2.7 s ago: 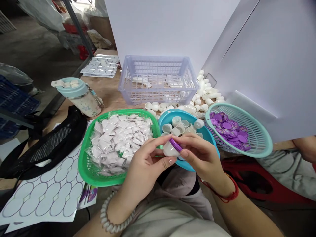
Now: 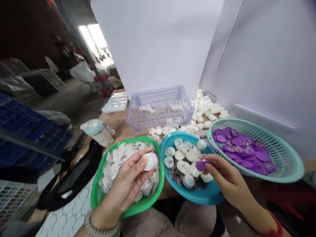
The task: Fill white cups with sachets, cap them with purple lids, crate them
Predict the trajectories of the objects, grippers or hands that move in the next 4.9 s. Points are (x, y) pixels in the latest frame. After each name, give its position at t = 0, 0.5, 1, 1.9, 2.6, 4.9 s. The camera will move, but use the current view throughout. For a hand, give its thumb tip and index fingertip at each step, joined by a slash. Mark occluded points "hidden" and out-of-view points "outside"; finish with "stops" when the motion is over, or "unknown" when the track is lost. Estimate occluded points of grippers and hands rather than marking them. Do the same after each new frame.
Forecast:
lavender plastic crate: (159, 109) hidden hidden (134, 88) (116, 100) (137, 113)
white plastic cup: (150, 161) (155, 113) (155, 113) (115, 95) hidden hidden
purple lid: (202, 165) (220, 158) (218, 156) (203, 153) hidden hidden
right hand: (206, 163)/(201, 161) (223, 159)/(214, 158) (221, 158)/(216, 157) (191, 153)/(192, 155) (165, 126)/(165, 123) (230, 160)/(223, 155)

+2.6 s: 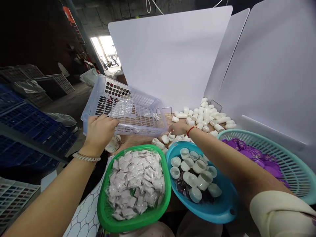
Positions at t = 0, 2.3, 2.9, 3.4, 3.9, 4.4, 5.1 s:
lavender plastic crate: (126, 109) (144, 120) (145, 121) (144, 131) stops
white plastic cup: hidden hidden hidden hidden hidden (197, 178) (180, 199)
white sachet: hidden hidden hidden hidden hidden (143, 201) (174, 201)
left hand: (115, 122)/(118, 125) (134, 133)/(135, 135) (136, 137)/(136, 130) (138, 186)/(144, 171) (141, 197)/(145, 190) (143, 204)/(146, 202) (172, 211)/(167, 218)
right hand: (170, 134)/(171, 131) (240, 174)/(232, 168) (238, 177)/(231, 169) (232, 168)/(231, 164) (199, 182)/(193, 175) (198, 174)/(192, 171) (182, 198)/(178, 191)

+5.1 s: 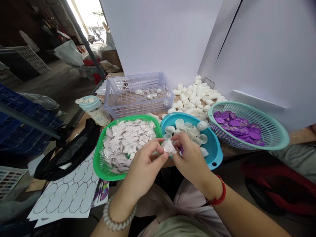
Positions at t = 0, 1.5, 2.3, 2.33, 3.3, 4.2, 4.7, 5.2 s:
purple lid: (181, 150) hidden hidden hidden (233, 141) (230, 145) (226, 137) (220, 126)
white plastic cup: (173, 149) (157, 145) (175, 145) (175, 144) (172, 138) (166, 147) (172, 152) (176, 148)
white sachet: (168, 146) (157, 143) (176, 139) (176, 138) (172, 137) (167, 146) (172, 150) (176, 146)
left hand: (166, 154)/(161, 160) (155, 143)/(159, 139) (178, 137)/(175, 132) (178, 136)/(176, 132) (179, 132)/(172, 128) (174, 143)/(169, 139) (178, 148)/(174, 143) (180, 144)/(173, 141)
right hand: (175, 148)/(171, 143) (175, 142)/(173, 142) (175, 142)/(179, 137) (175, 142)/(178, 138) (222, 137)/(222, 137) (234, 149)/(227, 143) (219, 139)/(212, 134) (216, 130)/(214, 121)

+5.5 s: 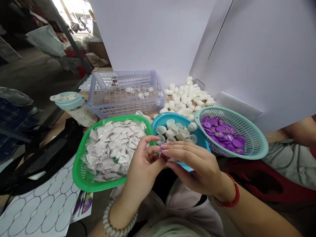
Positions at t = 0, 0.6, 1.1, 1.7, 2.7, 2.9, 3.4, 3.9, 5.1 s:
purple lid: (161, 151) (168, 156) (167, 148) (165, 148) (151, 155) hidden hidden hidden hidden
white plastic cup: (162, 155) (167, 162) (172, 158) (172, 156) (162, 161) (161, 119) (150, 95) stops
left hand: (174, 152)/(159, 141) (171, 164)/(172, 142) (165, 157)/(166, 142) (168, 163)/(162, 145) (153, 159)/(153, 148) (127, 151)/(119, 132) (104, 152)/(115, 143) (110, 147)/(116, 140) (163, 143)/(152, 145)
right hand: (171, 162)/(160, 154) (172, 169)/(168, 154) (166, 170)/(171, 147) (167, 169)/(171, 147) (151, 171)/(153, 153) (152, 116)/(151, 110) (160, 111)/(159, 104) unknown

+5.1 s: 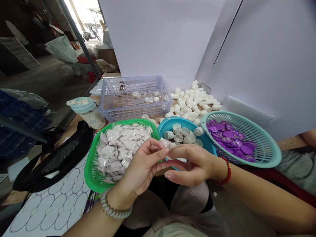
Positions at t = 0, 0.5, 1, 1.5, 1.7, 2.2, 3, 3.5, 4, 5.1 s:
white plastic cup: (179, 158) (155, 153) (154, 159) (161, 156) (164, 155) (163, 159) (167, 158) (168, 153) (169, 155) (158, 98)
white sachet: (167, 144) (153, 147) (150, 155) (156, 153) (160, 150) (167, 156) hidden hidden hidden hidden
purple lid: hidden hidden hidden hidden hidden hidden (218, 134) (174, 153) (169, 148) hidden
left hand: (172, 149)/(161, 150) (154, 150)/(148, 146) (151, 153)/(151, 146) (162, 152)/(161, 147) (168, 151)/(163, 138) (176, 155)/(171, 144) (171, 152)/(172, 149) (177, 150)/(169, 145) (171, 159)/(164, 144) (117, 158)/(125, 153)
right hand: (170, 175)/(166, 165) (173, 154)/(173, 150) (175, 151)/(175, 149) (164, 150)/(167, 151) (168, 152)/(166, 154) (196, 137)/(191, 127) (216, 138)/(215, 136) (176, 163)/(173, 153) (166, 167)/(166, 150) (172, 151)/(168, 144)

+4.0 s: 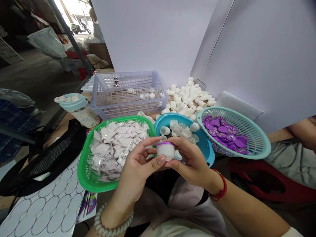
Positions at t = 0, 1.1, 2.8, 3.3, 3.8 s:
white plastic cup: (166, 151) (153, 95) stops
left hand: (167, 154)/(161, 140) (113, 156)/(121, 151) unknown
right hand: (163, 162)/(162, 145) (168, 147)/(165, 140) unknown

